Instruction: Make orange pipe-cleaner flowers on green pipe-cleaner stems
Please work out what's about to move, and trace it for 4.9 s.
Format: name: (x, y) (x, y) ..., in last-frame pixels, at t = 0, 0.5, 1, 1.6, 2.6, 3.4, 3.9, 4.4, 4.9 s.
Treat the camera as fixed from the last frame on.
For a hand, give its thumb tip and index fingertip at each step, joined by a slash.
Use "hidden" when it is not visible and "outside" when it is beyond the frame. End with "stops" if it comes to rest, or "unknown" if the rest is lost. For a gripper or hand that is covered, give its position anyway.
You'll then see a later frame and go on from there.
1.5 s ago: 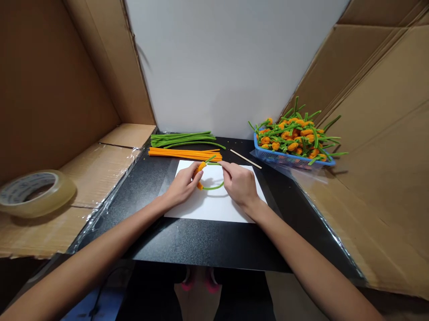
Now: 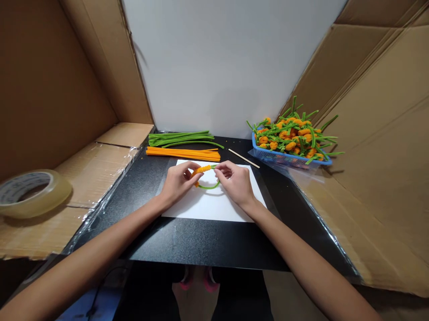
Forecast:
left hand: (203, 174)/(202, 170) (204, 176)/(204, 173) (205, 174)/(199, 166) (205, 174)/(200, 162) (205, 176)/(200, 160) (203, 176)/(200, 162) (206, 179)/(206, 173) (206, 179)/(207, 173) (207, 178)/(204, 166)
right hand: (216, 171)/(214, 171) (211, 173)/(210, 175) (208, 177)/(208, 178) (208, 176)/(208, 177) (212, 173)/(210, 174) (221, 167)/(217, 167) (218, 171)/(212, 173) (212, 176)/(208, 179) (212, 175)/(209, 177)

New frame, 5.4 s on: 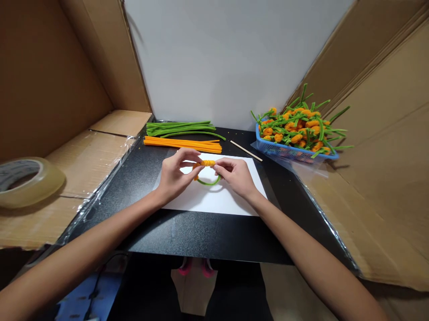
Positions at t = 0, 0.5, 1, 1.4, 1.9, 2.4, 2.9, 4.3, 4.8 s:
left hand: (204, 168)/(199, 156) (204, 170)/(197, 165) (202, 168)/(199, 157) (203, 168)/(205, 166) (206, 171)/(206, 166) (204, 170)/(204, 168) (202, 163)/(197, 167) (203, 167)/(200, 171) (206, 172)/(202, 167)
right hand: (214, 166)/(210, 168) (212, 169)/(211, 171) (220, 162)/(217, 162) (221, 161)/(217, 162) (213, 169)/(208, 170) (212, 168)/(209, 168) (215, 163)/(214, 159) (218, 164)/(213, 166) (213, 167)/(208, 166)

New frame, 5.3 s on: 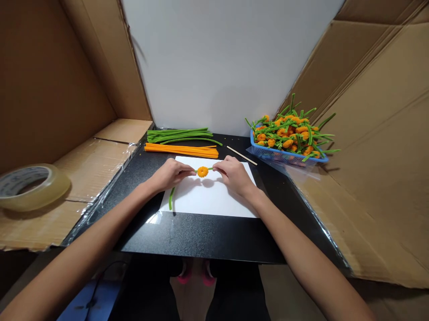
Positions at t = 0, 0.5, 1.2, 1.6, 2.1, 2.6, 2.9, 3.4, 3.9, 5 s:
left hand: (196, 174)/(196, 175) (195, 174)/(196, 175) (201, 172)/(198, 174) (199, 173)/(198, 176) (200, 170)/(198, 173) (201, 171)/(199, 172) (201, 170)/(199, 172) (200, 171)/(200, 172) (199, 171)/(200, 173) (200, 169)/(204, 156)
right hand: (217, 169)/(213, 172) (212, 172)/(209, 172) (207, 175)/(205, 172) (203, 167)/(202, 168) (205, 170)/(201, 172) (203, 174)/(200, 177) (205, 171)/(200, 176) (202, 170)/(199, 173) (201, 172)/(198, 175) (202, 175)/(199, 172)

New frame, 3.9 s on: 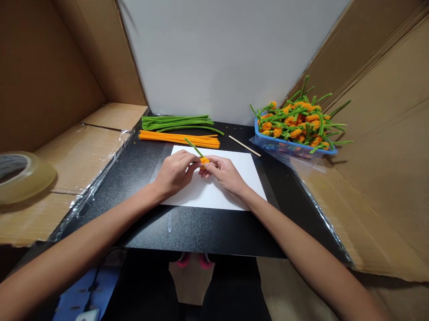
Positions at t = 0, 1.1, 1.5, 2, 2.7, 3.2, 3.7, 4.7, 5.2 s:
orange and green pipe-cleaner flower: (204, 161) (203, 164) (203, 164) (204, 167) (204, 168) (206, 165) (204, 162) (212, 154) (211, 155)
left hand: (198, 162)/(200, 164) (199, 160)/(204, 146) (199, 160)/(199, 159) (197, 161)/(196, 165) (195, 164)/(200, 167) (195, 162)/(195, 164) (196, 160)/(198, 163) (203, 161)/(205, 165) (201, 171)/(207, 165)
right hand: (201, 163)/(197, 166) (202, 166)/(199, 163) (203, 163)/(205, 160) (203, 162)/(209, 162) (201, 161)/(200, 160) (205, 158)/(206, 160) (202, 165)/(197, 158) (215, 158)/(209, 157) (215, 156)/(208, 159)

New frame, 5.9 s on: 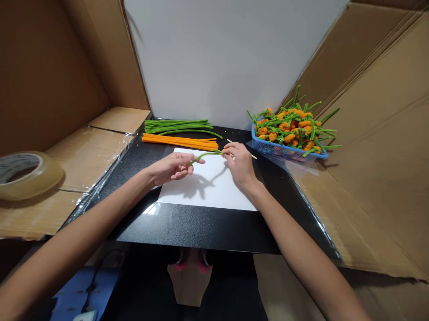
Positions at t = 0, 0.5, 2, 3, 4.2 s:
orange and green pipe-cleaner flower: (222, 153) (203, 160) (203, 162) (204, 166) (203, 166)
left hand: (196, 156)/(201, 162) (209, 167)/(204, 156) (203, 162)/(207, 160) stops
right hand: (224, 154)/(220, 155) (208, 159)/(204, 159) (205, 161)/(201, 165) (205, 159)/(205, 162) (206, 161)/(201, 161)

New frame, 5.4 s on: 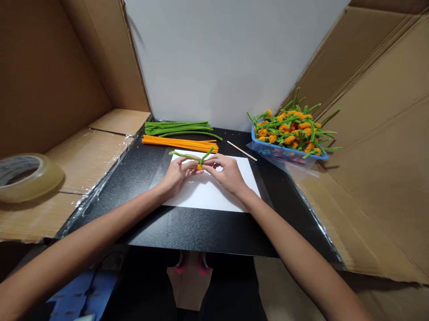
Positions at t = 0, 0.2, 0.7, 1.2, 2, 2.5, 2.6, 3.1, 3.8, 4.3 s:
orange and green pipe-cleaner flower: (200, 166) (201, 167) (210, 161) (201, 160) (203, 164) (209, 164) stops
left hand: (203, 162)/(201, 160) (205, 163)/(202, 161) (208, 167)/(203, 165) (204, 165)/(204, 163) (205, 165)/(201, 162) (206, 168)/(208, 162) (204, 169)/(209, 167) (205, 165)/(200, 168) (206, 164)/(202, 165) (206, 165)/(203, 165)
right hand: (205, 165)/(201, 166) (206, 165)/(202, 167) (208, 163)/(207, 167) (205, 162)/(207, 169) (207, 163)/(207, 166) (210, 157)/(212, 159) (210, 157)/(212, 159) (201, 167)/(201, 163) (204, 161)/(201, 160) (207, 160)/(205, 161)

